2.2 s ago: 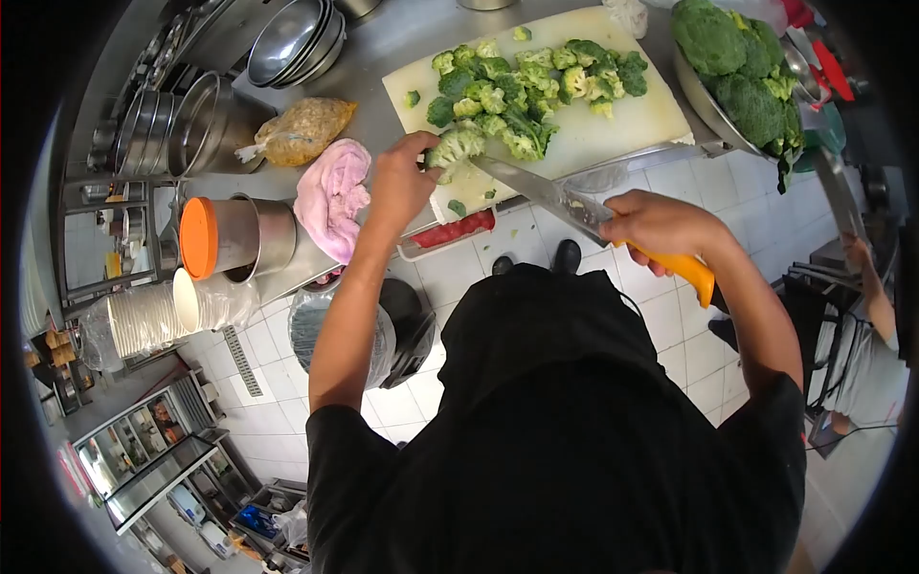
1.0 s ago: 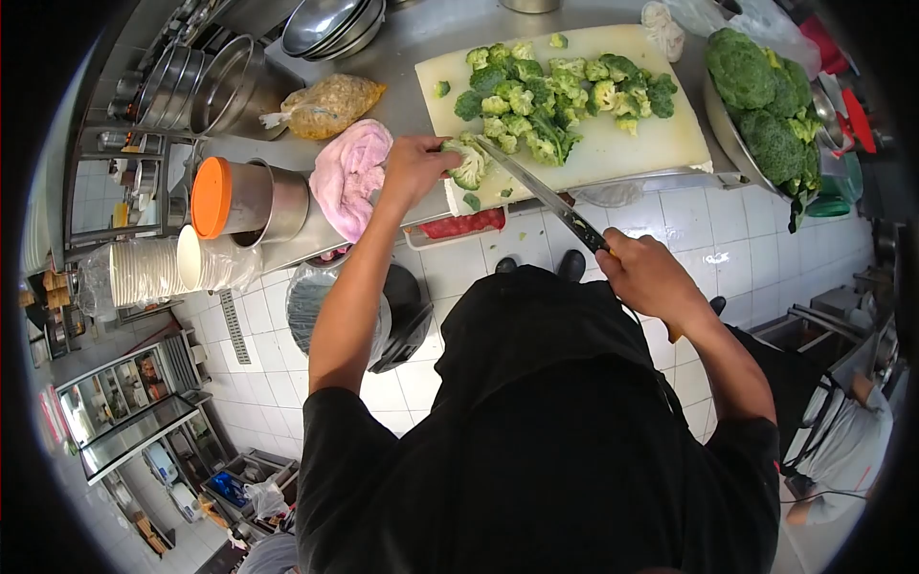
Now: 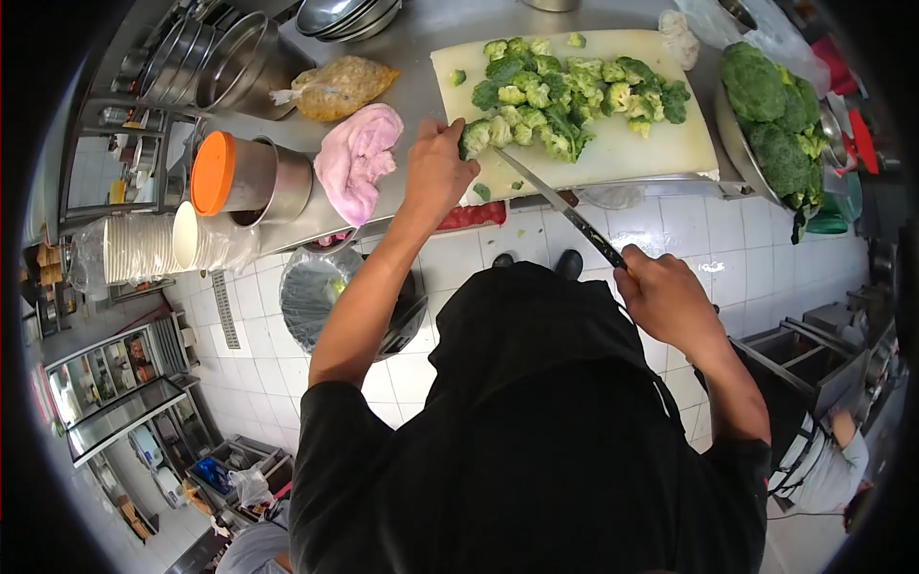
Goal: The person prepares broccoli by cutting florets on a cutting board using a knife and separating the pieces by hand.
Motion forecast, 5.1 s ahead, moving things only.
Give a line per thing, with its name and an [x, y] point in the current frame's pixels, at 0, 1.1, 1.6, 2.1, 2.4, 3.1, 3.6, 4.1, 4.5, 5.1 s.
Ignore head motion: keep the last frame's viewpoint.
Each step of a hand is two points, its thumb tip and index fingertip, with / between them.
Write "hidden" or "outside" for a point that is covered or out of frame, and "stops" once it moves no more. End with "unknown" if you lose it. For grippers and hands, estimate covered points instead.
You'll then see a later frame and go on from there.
long knife with orange handle: [589, 232] [587, 210] [586, 239] [588, 208] [595, 191] [701, 238] [704, 226] [718, 221] [725, 222] [698, 228]
broccoli piece with stalk: [477, 138] [472, 150] [486, 154] [486, 144] [476, 133] [494, 123] hidden hidden hidden hidden
broccoli floret: hidden hidden hidden hidden hidden hidden [636, 75] [625, 61] [621, 118] [610, 149]
left hand: [472, 159]/[459, 125] [459, 171]/[462, 141] [472, 177]/[474, 145] [463, 166]/[475, 141] [465, 145]/[478, 119] [490, 136]/[496, 104] [620, 70]/[645, 63] [616, 52]/[612, 55] [621, 125]/[610, 104] [621, 155]/[600, 147]
right hand: [624, 273]/[634, 271] [630, 245]/[630, 233] [617, 270]/[626, 271] [616, 235]/[619, 224] [625, 221]/[626, 225] [702, 271]/[699, 288] [723, 269]/[725, 279] [737, 256]/[740, 261] [744, 258]/[746, 261] [723, 265]/[723, 264]

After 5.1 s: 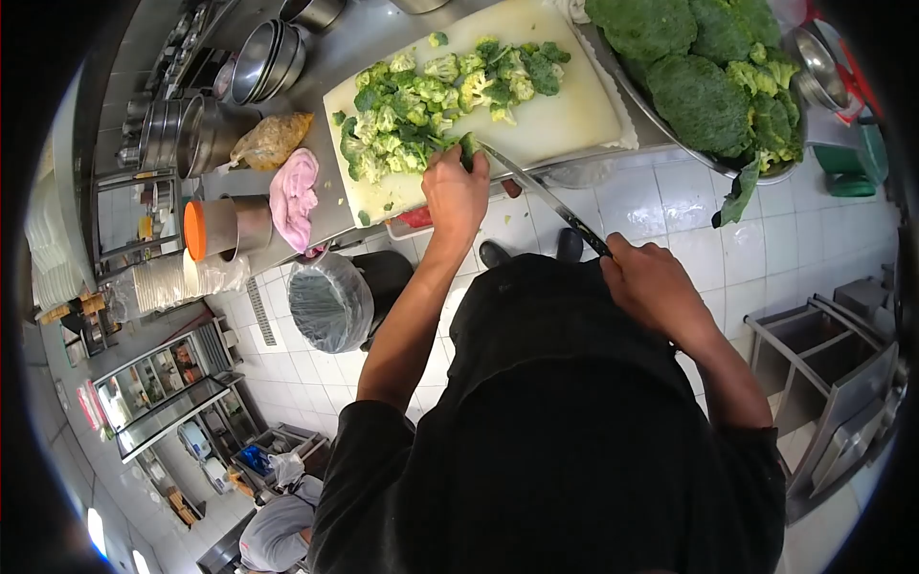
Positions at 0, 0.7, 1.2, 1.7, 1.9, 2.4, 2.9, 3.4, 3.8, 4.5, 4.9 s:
long knife with orange handle: [572, 220] [572, 218] [599, 248] [619, 247] [620, 231] [595, 133] [521, 125] [584, 161] [624, 197] [628, 182] [618, 170]
broccoli floret: [468, 149] [443, 148] hidden hidden hidden hidden hidden hidden hidden hidden hidden
whole broccoli head: [718, 26] [718, 26] [718, 26] [718, 26] [718, 26] [718, 26] [718, 26] [718, 26] [735, 36] [712, 19] hidden
pile of cut broccoli florets: [431, 106] [431, 106] [431, 106] [431, 106] [431, 106] [428, 107] [417, 108] [405, 107] stops
left hand: [478, 153]/[460, 150] [438, 159]/[430, 152] [766, 99]/[759, 71] [769, 156]/[781, 126] [749, 154]/[763, 117] [523, 115]/[523, 80] [461, 124]/[467, 103] [600, 32]/outside [717, 55]/[729, 19] [703, 20]/outside unknown
right hand: [609, 262]/[619, 259] [599, 251]/[607, 256] [615, 281]/[617, 279] [633, 282]/[641, 284] [641, 279]/[646, 284] [597, 171]/[609, 147] [521, 154]/[533, 129] [581, 199]/[594, 169] [621, 230]/[631, 202] [635, 232]/[637, 205] [629, 220]/[630, 188]

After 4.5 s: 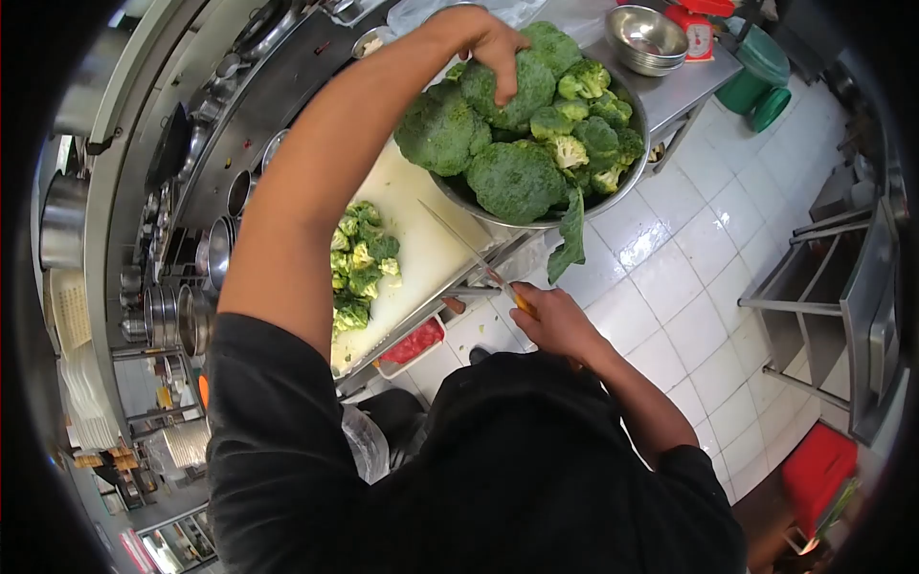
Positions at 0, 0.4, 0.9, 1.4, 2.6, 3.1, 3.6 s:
long knife with orange handle: [495, 276] [484, 270] [490, 254] [480, 264] [408, 203] [404, 211] [432, 231]
whole broccoli head: [510, 86] [459, 35] [396, 212] [402, 234] [354, 223] [388, 237] [397, 235]
left hand: [497, 97]/[512, 47] [452, 47]/[471, 26] [418, 248]/[382, 216] [379, 218]/[369, 197] [343, 241]/[324, 216] [380, 263]/[378, 238] [386, 259]/[377, 233]
right hand: [516, 313]/[514, 289] [506, 306]/[504, 278] [502, 282]/[505, 254] [497, 296]/[501, 275] [415, 224]/[424, 204] [419, 246]/[426, 230] [447, 269]/[455, 256]

